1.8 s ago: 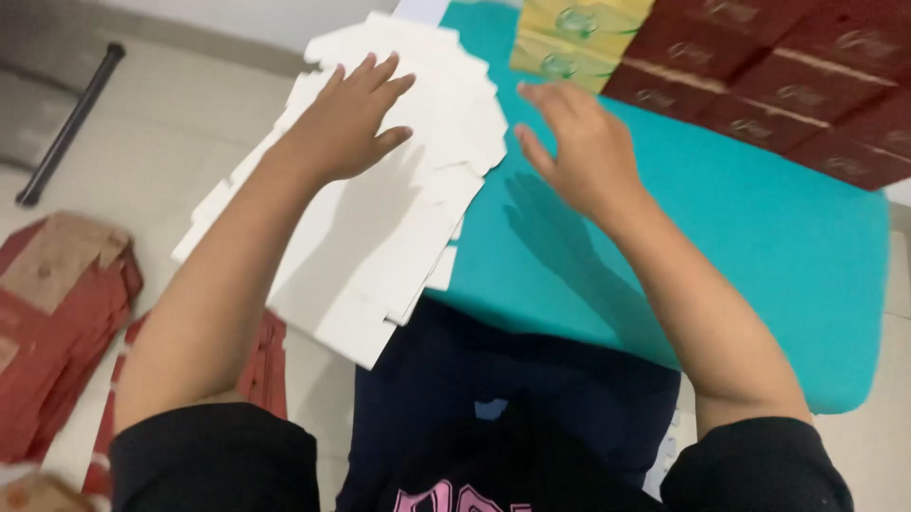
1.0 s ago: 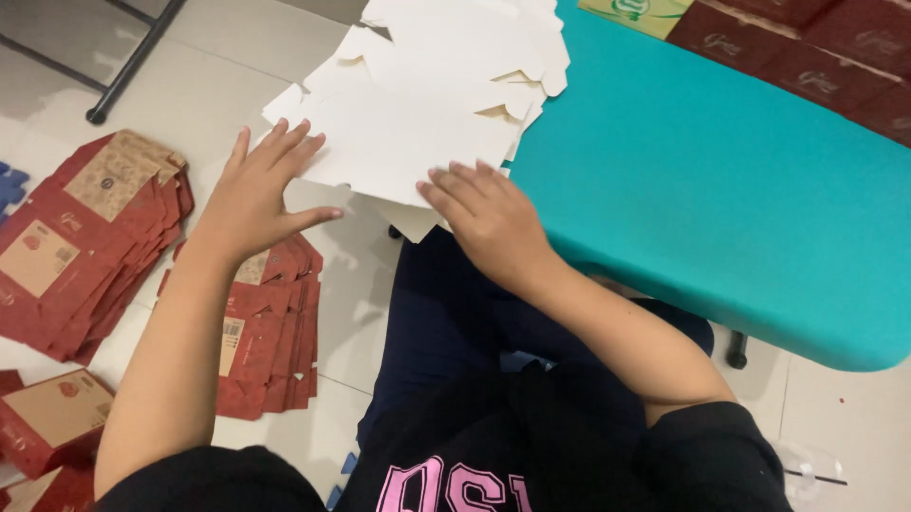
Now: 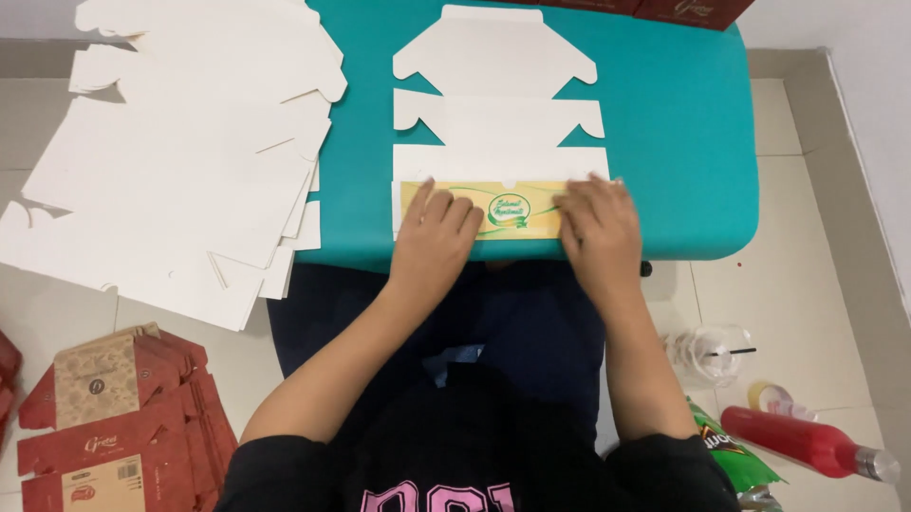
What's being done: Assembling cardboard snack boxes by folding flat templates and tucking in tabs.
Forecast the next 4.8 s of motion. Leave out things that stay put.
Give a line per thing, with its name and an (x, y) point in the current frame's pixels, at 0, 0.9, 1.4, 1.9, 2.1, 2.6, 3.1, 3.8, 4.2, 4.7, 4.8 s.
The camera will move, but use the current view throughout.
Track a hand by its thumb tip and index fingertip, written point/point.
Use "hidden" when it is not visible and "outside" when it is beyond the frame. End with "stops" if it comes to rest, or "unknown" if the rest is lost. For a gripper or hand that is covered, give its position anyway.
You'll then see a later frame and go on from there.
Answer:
white and yellow cardboard box template: (498, 135) (500, 133) (497, 132) (501, 116) (490, 133) (496, 136) (501, 133) (501, 132) (504, 130) (515, 124) (513, 113)
left hand: (472, 218)/(476, 208) (490, 278)/(473, 230) (474, 265)/(461, 226) (509, 309)/(512, 277) (511, 306)/(512, 273) (527, 248)/(496, 186) (522, 271)/(503, 189) (485, 239)/(450, 190) (457, 204)/(418, 147) (512, 218)/(484, 150) (528, 230)/(496, 166)
right hand: (562, 207)/(557, 199) (562, 226)/(551, 230) (544, 239)/(534, 205) (545, 213)/(533, 197) (566, 197)/(549, 179) (537, 124)/(523, 103) (515, 198)/(511, 192) (570, 191)/(564, 192) (554, 185)/(559, 158) (568, 146)/(582, 112) (558, 151)/(579, 107)

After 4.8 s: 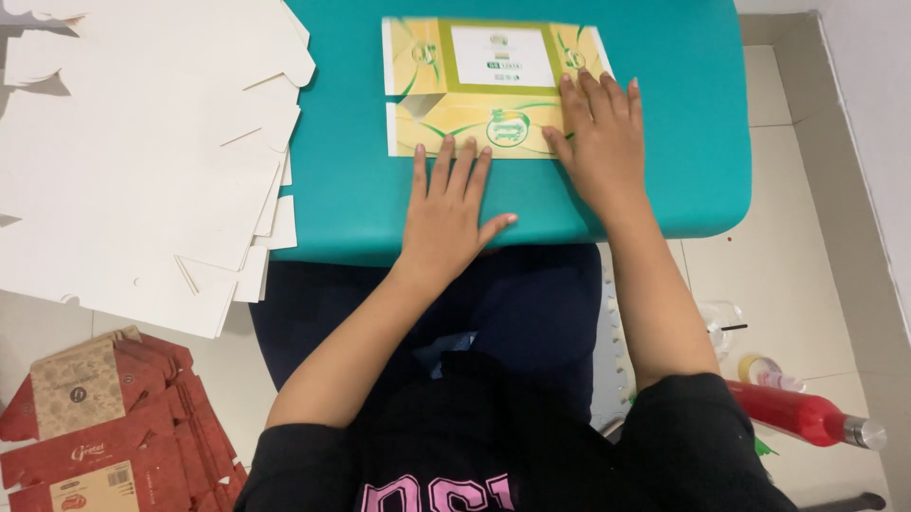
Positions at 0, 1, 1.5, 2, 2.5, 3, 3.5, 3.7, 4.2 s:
white and yellow cardboard box template: (498, 85) (494, 81) (497, 83) (545, 59) (561, 91) (533, 99) (531, 107) (525, 104) (536, 95)
left hand: (517, 214)/(481, 146) (533, 224)/(494, 158) (506, 215)/(438, 162) (499, 228)/(448, 152) (436, 162)/(462, 121) (415, 150)/(405, 126) (403, 146)/(393, 130) (397, 142)/(387, 121) (391, 125)/(392, 113)
right hand: (548, 126)/(569, 76) (568, 156)/(562, 160) (597, 126)/(593, 117) (655, 47)/(655, 30) (528, 170)/(503, 152) (500, 169)/(505, 158) (503, 166)/(512, 153) (498, 162)/(509, 154) (502, 171)/(507, 155)

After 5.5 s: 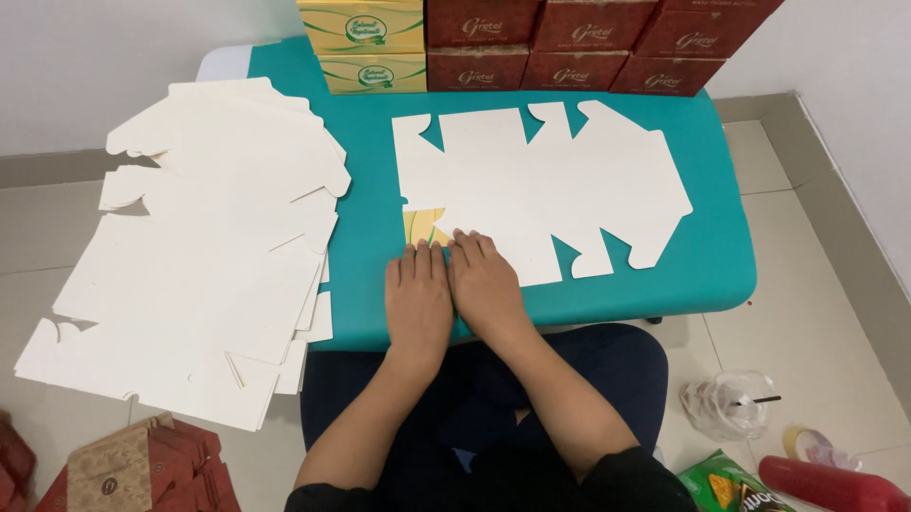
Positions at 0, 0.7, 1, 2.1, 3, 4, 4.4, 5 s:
left hand: (444, 263)/(439, 243) (447, 266)/(447, 240) (445, 275)/(455, 240) (468, 275)/(456, 233) (460, 271)/(453, 242) (533, 282)/(537, 243) (539, 292)/(547, 250) (540, 288)/(543, 249)
right hand: (451, 260)/(449, 241) (459, 271)/(456, 246) (481, 296)/(482, 260) (472, 247)/(481, 243) (527, 241)/(530, 240) (575, 289)/(584, 263) (580, 242)/(614, 209) (595, 258)/(590, 252)

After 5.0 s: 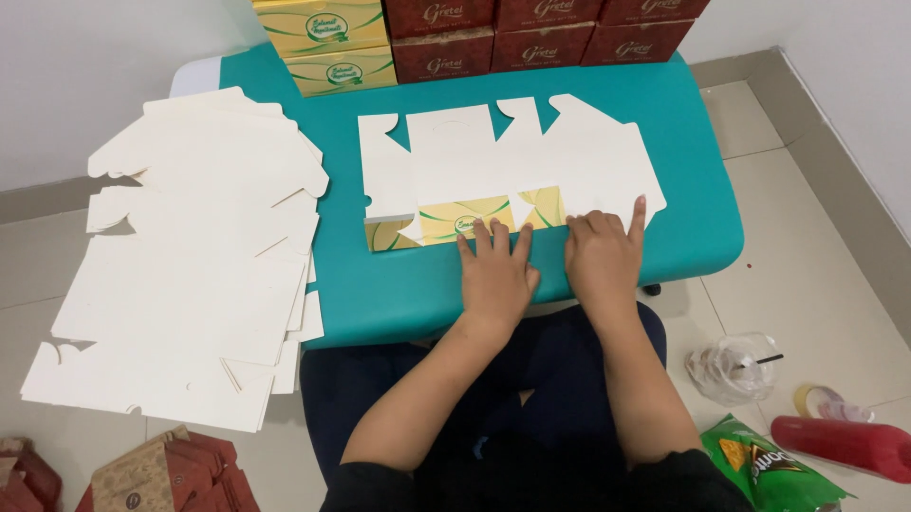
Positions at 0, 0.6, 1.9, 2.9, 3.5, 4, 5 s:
white and yellow cardboard box template: (505, 174) (510, 173) (504, 172) (501, 170) (492, 167) (481, 159) (497, 216)
left hand: (526, 263)/(525, 225) (529, 264)/(511, 228) (581, 255)/(572, 216) (641, 253)/(633, 215) (648, 242)/(625, 212) (643, 217)/(619, 202) (524, 349)/(541, 339)
right hand: (577, 227)/(572, 221) (570, 246)/(564, 226) (583, 217)/(590, 214) (653, 222)/(653, 196) (631, 157)/(636, 135) (639, 163)/(635, 142) (615, 299)/(589, 283)

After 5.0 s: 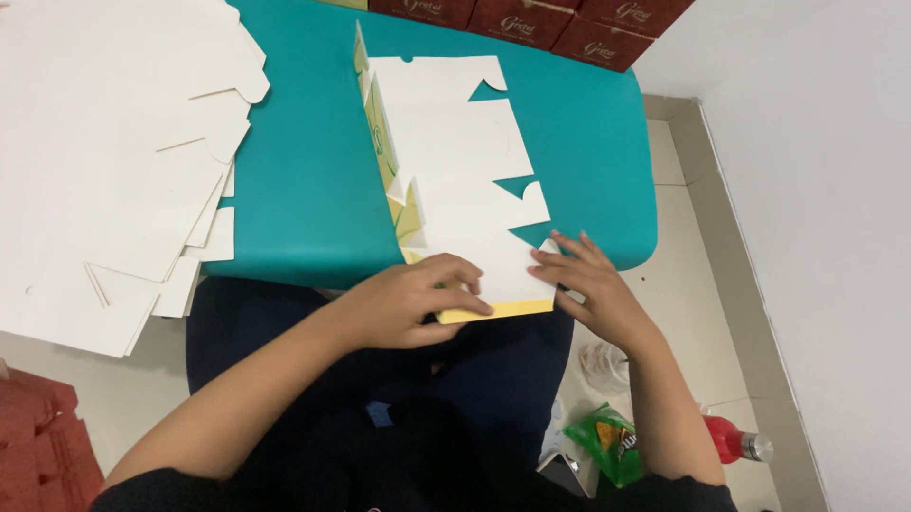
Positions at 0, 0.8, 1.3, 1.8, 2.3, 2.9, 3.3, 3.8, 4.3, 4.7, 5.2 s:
white and yellow cardboard box template: (458, 182) (472, 163) (468, 162) (469, 166) (473, 156) (467, 148) (462, 155) (466, 152) (462, 144) (465, 149) (457, 150)
left hand: (460, 320)/(481, 312) (349, 191)/(338, 165) (355, 210)/(351, 185) (363, 223)/(369, 187) (399, 212)/(391, 170) (440, 226)/(428, 187) (437, 220)/(424, 194) (443, 229)/(418, 197) (466, 214)/(464, 188) (473, 228)/(467, 195) (476, 237)/(472, 195)
right hand: (549, 292)/(529, 271) (368, 165)/(371, 122) (394, 202)/(396, 199) (399, 209)/(392, 199) (417, 269)/(428, 204) (447, 188)/(471, 148) (464, 213)/(467, 206) (474, 209)/(477, 207) (465, 221)/(473, 208) (493, 233)/(496, 206) (512, 195)/(515, 191)

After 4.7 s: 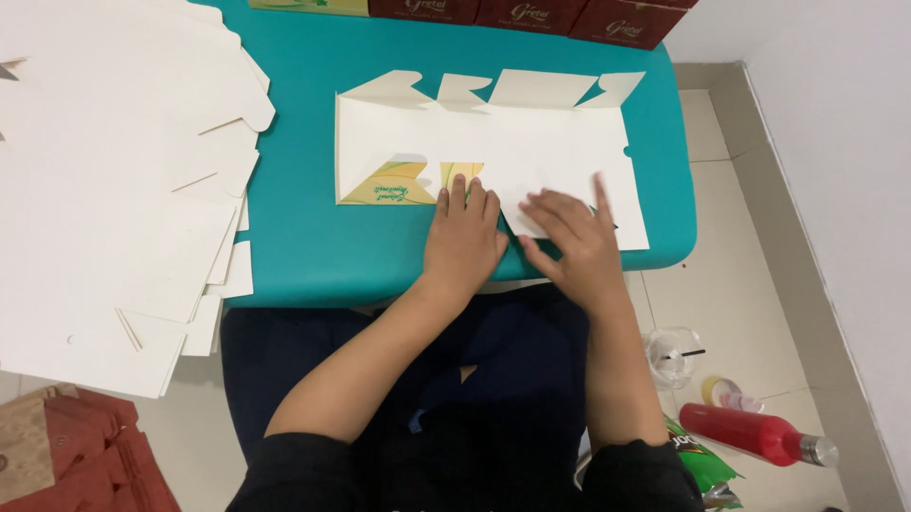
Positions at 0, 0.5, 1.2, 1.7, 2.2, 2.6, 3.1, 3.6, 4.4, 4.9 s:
white and yellow cardboard box template: (484, 145) (476, 145) (481, 143) (475, 143) (471, 143) (473, 138) (477, 137) (474, 139) stops
left hand: (497, 227)/(489, 192) (500, 235)/(494, 191) (506, 237)/(498, 191) (554, 249)/(553, 205) (567, 240)/(567, 194) (585, 240)/(584, 190) (543, 194)/(563, 164) (529, 182)/(535, 174) (523, 185)/(533, 176) (455, 208)/(429, 173)
right hand: (519, 233)/(520, 204) (536, 188)/(540, 184) (576, 207)/(570, 202) (582, 210)/(580, 201) (603, 239)/(629, 204) (598, 184)/(625, 167) (628, 191)/(650, 165) (588, 180)/(604, 172) (557, 182)/(555, 179) (561, 182)/(559, 177)

